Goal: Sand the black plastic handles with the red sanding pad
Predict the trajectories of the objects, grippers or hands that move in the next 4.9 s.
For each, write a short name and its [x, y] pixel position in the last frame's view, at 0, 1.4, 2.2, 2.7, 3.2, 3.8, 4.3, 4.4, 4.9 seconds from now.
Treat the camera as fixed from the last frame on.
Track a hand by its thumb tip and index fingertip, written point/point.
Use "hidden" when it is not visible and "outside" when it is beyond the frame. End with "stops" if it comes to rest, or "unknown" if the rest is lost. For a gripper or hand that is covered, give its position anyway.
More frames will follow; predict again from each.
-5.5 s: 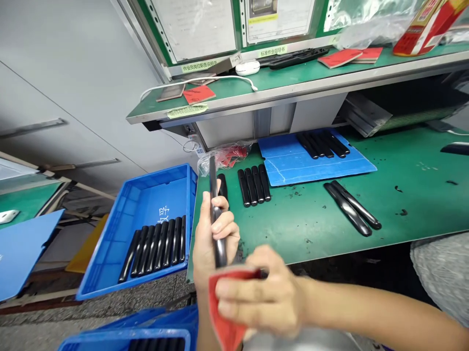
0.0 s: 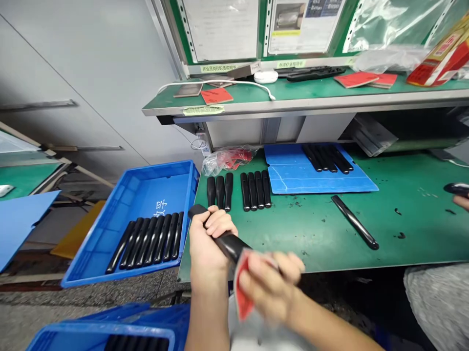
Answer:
red sanding pad: hidden hidden [268, 271] [245, 268] [285, 240] [329, 246] [428, 274] [412, 273] [329, 271]
black plastic handle: [224, 237] [216, 232] [192, 229] hidden hidden [204, 193] [203, 197] stops
black plastic handle: [355, 222] [355, 222] [355, 222] [355, 222] [355, 222] [355, 222] [356, 220] [358, 220] [294, 232]
left hand: [208, 214]/[203, 213] [201, 198]/[205, 193] [174, 217]/[183, 217] unknown

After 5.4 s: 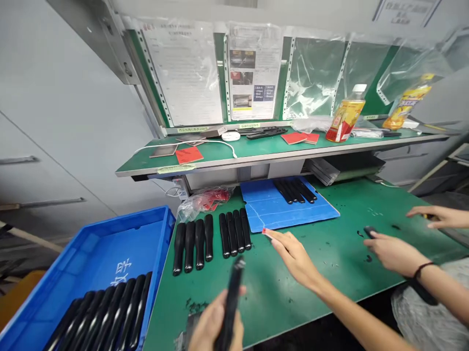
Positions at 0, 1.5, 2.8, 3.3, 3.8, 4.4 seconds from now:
red sanding pad: [270, 235] [219, 290] [246, 292] [263, 274] [260, 276] outside
black plastic handle: [232, 304] [220, 316] hidden [223, 271] [241, 275] [224, 295]
left hand: [226, 296]/[240, 288] [222, 293]/[224, 273] unknown
right hand: [274, 238]/[264, 234] [227, 314]/[213, 303] [242, 299]/[240, 276] [257, 264]/[250, 258] [246, 291]/[242, 267] outside

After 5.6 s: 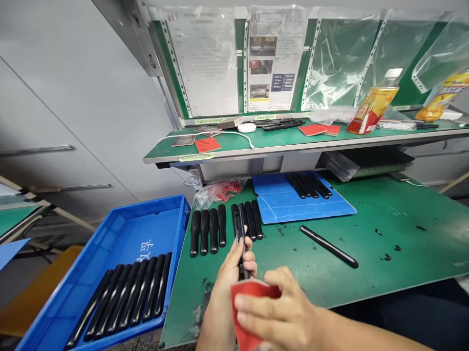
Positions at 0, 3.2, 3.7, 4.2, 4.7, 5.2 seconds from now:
red sanding pad: [253, 310] outside [269, 237] [274, 249] [280, 263] outside
black plastic handle: [241, 258] [226, 264] [203, 280] [208, 268] [222, 252] [227, 262]
left hand: [243, 239]/[243, 231] [226, 246]/[213, 258] [215, 245]/[198, 263] [211, 244]/[200, 259] [222, 237]/[229, 225] [230, 243]/[233, 228]
right hand: outside/[244, 335] [274, 308]/[266, 277] [266, 257]/[260, 241] unknown

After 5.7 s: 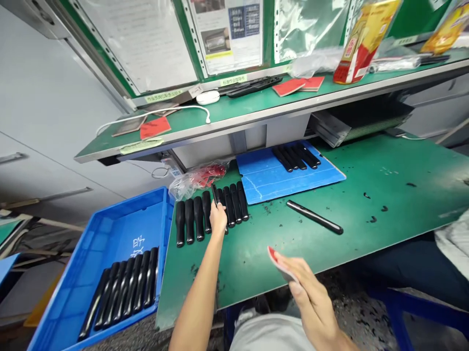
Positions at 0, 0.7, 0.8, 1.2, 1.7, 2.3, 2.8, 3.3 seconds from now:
red sanding pad: [283, 266] [372, 266] [386, 272] [379, 275] [317, 266] [221, 253] [249, 248] [214, 229]
black plastic handle: [214, 225] [229, 205] stops
black plastic handle: [315, 216] [316, 216] [316, 216] [317, 226] [258, 255] [222, 289] [211, 285] [213, 296]
right hand: [294, 282]/[279, 259] [388, 264]/[360, 254] [399, 267]/[371, 259] [393, 274]/[367, 264] [328, 266]/[310, 247] [231, 244]/[226, 220] [253, 241]/[239, 229] [214, 263]/[211, 249]

